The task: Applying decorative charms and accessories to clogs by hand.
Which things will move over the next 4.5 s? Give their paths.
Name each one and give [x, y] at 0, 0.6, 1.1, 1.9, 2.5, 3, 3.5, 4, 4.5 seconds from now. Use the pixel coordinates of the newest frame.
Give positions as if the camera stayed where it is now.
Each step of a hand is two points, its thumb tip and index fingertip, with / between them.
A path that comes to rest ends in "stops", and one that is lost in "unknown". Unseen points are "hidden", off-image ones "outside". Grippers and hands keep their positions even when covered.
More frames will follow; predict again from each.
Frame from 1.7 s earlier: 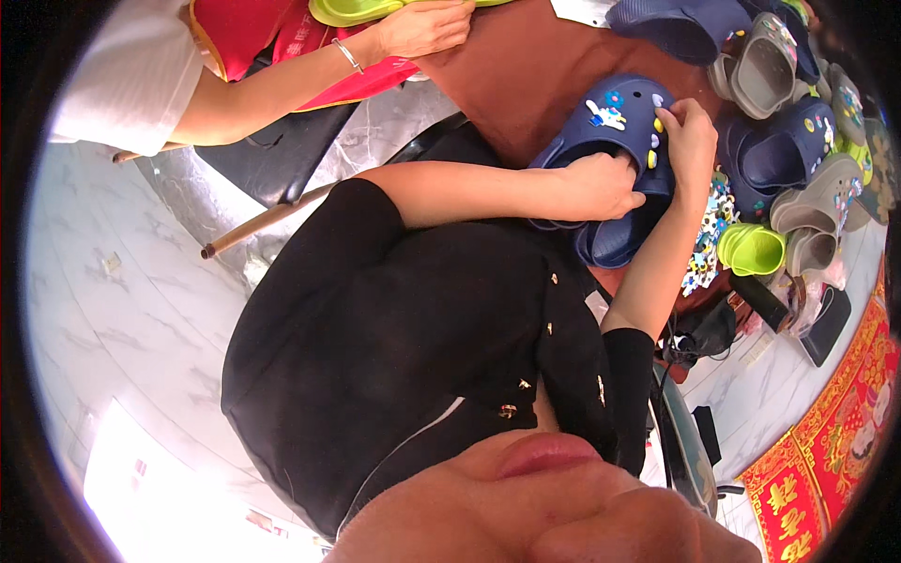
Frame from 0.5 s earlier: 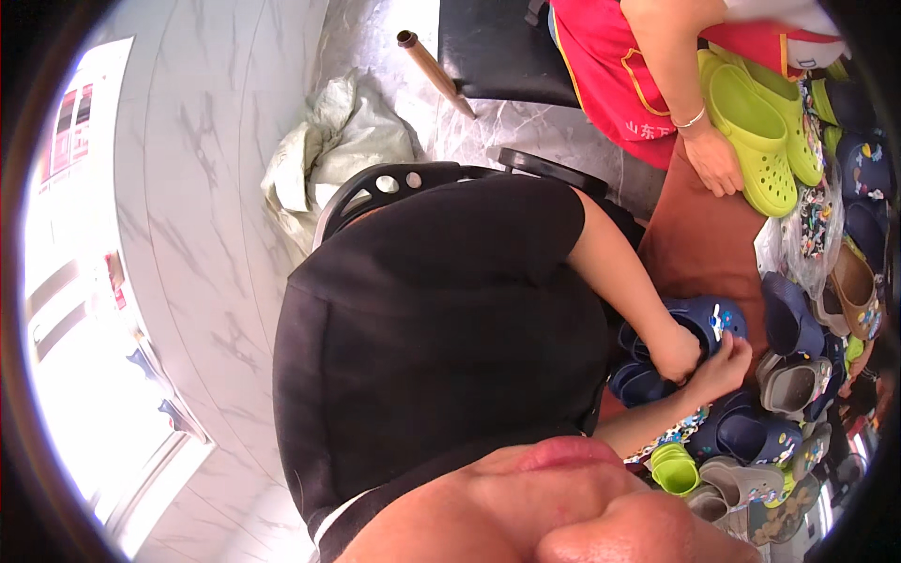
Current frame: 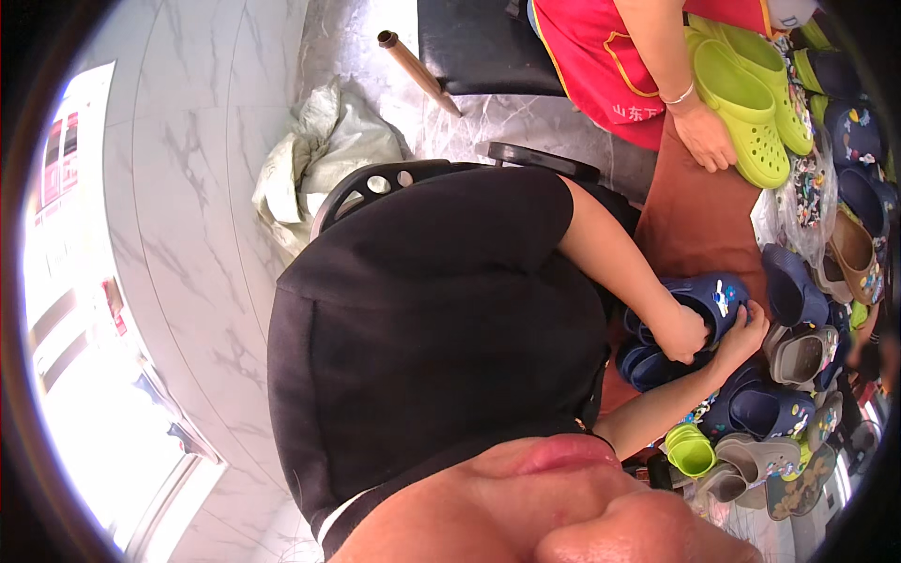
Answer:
right hand: [745, 308]/[754, 305] [747, 304]/[754, 311] [753, 306]/[756, 317] [743, 324]/[745, 324] [726, 398]/[729, 397] [737, 316]/[740, 326] [741, 320]/[742, 334] [744, 315]/[741, 334] [746, 322]/[744, 334]

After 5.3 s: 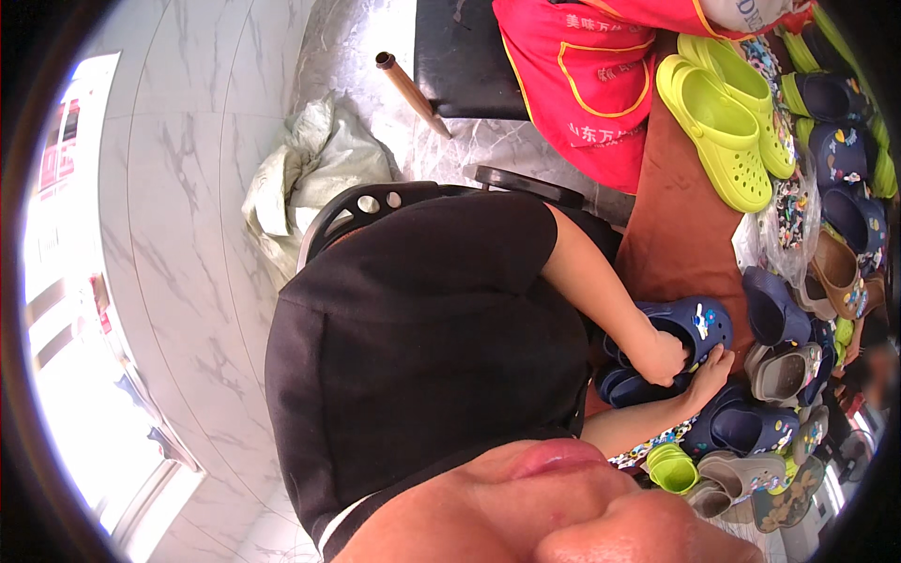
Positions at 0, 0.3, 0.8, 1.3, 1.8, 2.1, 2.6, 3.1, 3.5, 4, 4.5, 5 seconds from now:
left hand: [657, 384]/[658, 372] [658, 382]/[658, 371] [657, 381]/[656, 371] [658, 384]/[656, 368] [656, 388]/[660, 367] [649, 379]/[651, 370] [644, 363]/[654, 362] [644, 360]/[654, 359] [645, 358]/[653, 359] [650, 360]/[657, 362] [645, 360]/[655, 363] [640, 355]/[653, 352]
right hand: [723, 346]/[718, 355] [720, 350]/[722, 353] [717, 358]/[718, 356] [716, 345]/[716, 352] [714, 354]/[716, 358] [702, 361]/[703, 360] [692, 411]/[698, 409] [692, 378]/[705, 376] [683, 358]/[695, 352] [709, 389]/[713, 387] [709, 343]/[722, 335] [685, 298]/[693, 306]

